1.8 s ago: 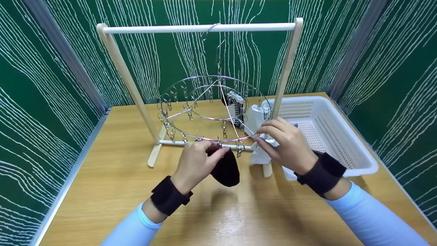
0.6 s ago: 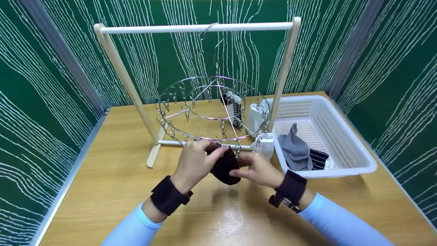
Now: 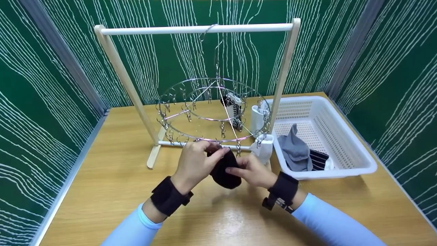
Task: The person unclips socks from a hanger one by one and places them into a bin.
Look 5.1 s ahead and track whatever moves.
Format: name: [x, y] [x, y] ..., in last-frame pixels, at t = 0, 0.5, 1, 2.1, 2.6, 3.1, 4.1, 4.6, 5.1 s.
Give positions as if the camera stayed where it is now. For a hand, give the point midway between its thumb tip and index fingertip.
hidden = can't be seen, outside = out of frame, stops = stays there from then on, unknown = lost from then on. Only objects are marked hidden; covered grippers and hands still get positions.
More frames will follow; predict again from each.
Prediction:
black sock: [225, 170] [227, 172] [227, 176] [261, 168] [282, 151] [301, 127] [305, 123] [289, 139] [287, 142]
right hand: [234, 169] [235, 172] [237, 174] [269, 154] [288, 139] [310, 117] [314, 114] [297, 132] [294, 142]

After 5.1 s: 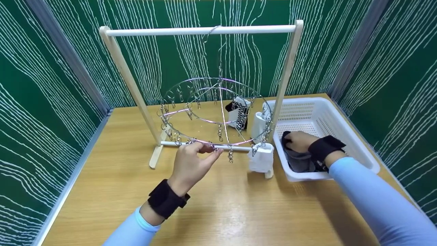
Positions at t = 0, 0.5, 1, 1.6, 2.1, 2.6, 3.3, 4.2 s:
left hand: [227, 149] [226, 149] [225, 148] [223, 150] [218, 152] [223, 147] [222, 140] [200, 134]
right hand: [296, 144] [295, 128] [296, 119] [279, 128] [271, 131] [268, 132] [257, 138] [257, 137]

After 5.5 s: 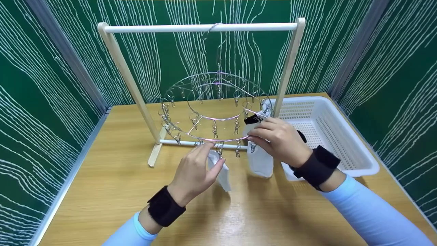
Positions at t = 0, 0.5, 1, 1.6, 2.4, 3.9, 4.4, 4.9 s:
white sock: [221, 172] [221, 172] [221, 172] [221, 172] [224, 170] [227, 177] [241, 188] [267, 172]
right hand: [258, 136] [259, 137] [259, 137] [265, 151] [236, 173] [239, 175] [249, 172] [274, 157]

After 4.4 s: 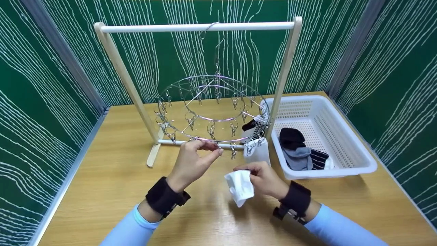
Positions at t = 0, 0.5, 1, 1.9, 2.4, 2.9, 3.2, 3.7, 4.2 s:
white sock: [240, 187] [265, 171] [294, 142] [304, 121] [294, 132] [289, 139] [286, 144] [290, 142] [290, 142]
right hand: [248, 171] [272, 156] [301, 130] [314, 109] [303, 123] unknown

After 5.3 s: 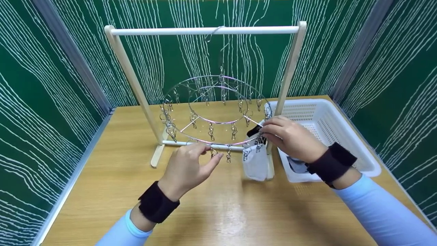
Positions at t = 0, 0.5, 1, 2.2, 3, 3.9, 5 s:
left hand: [226, 153] [234, 145] [230, 139] [206, 133] [233, 151] [239, 154] [238, 150]
right hand: [271, 133] [268, 135] [261, 136] [261, 136] [260, 135] [261, 136] [262, 144]

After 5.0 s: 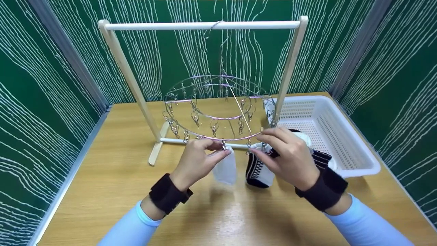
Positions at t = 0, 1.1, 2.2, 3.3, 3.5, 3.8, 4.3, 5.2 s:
white sock: [225, 167] [227, 168] [229, 170] [255, 169] [265, 161] [284, 146] [303, 126] [307, 128]
right hand: [262, 142] [235, 165] [237, 169] [261, 157] [271, 148] [288, 135] [311, 114] [317, 117]

